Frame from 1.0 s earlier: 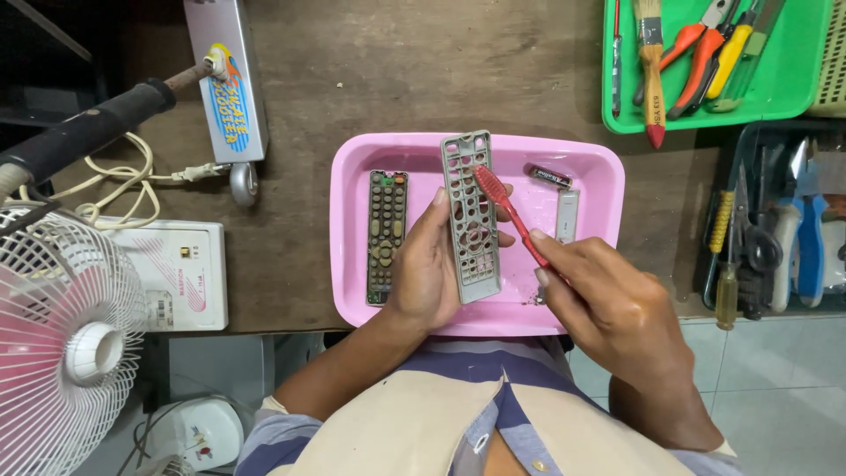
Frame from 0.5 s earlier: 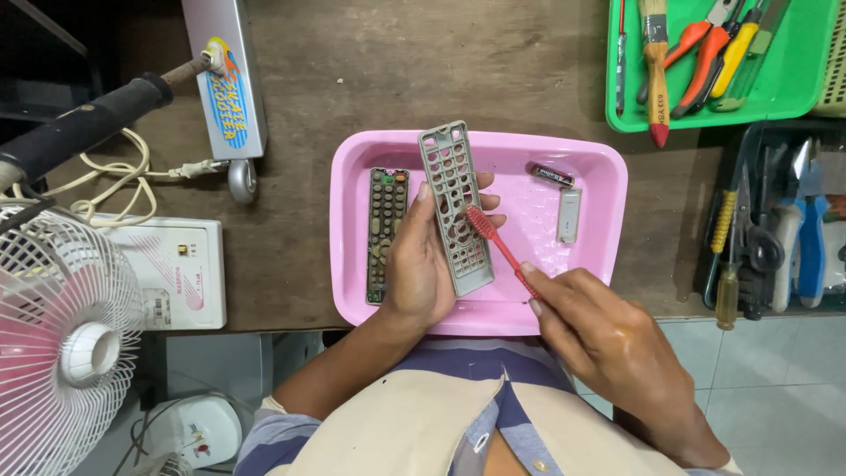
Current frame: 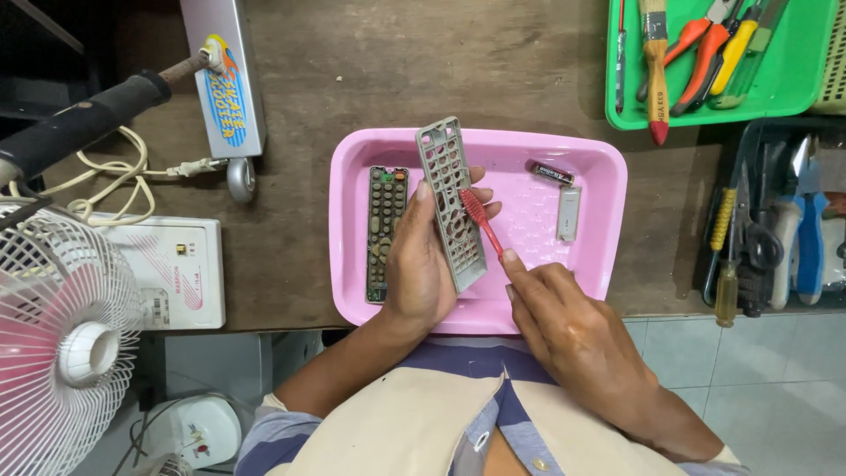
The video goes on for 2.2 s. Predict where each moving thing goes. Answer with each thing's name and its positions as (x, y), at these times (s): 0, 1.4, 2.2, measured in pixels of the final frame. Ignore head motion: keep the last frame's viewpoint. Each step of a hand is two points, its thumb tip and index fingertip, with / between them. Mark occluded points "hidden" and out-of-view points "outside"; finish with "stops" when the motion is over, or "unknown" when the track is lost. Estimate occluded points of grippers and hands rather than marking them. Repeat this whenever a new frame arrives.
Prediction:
gray remote control faceplate: (451, 204) (465, 217) (473, 223)
red toothbrush: (501, 253) (515, 252) (535, 238)
left hand: (425, 189)/(470, 169) (438, 189)/(485, 182) (445, 193)/(498, 194)
right hand: (517, 297)/(508, 249) (534, 294)/(521, 253) (552, 280)/(540, 239)

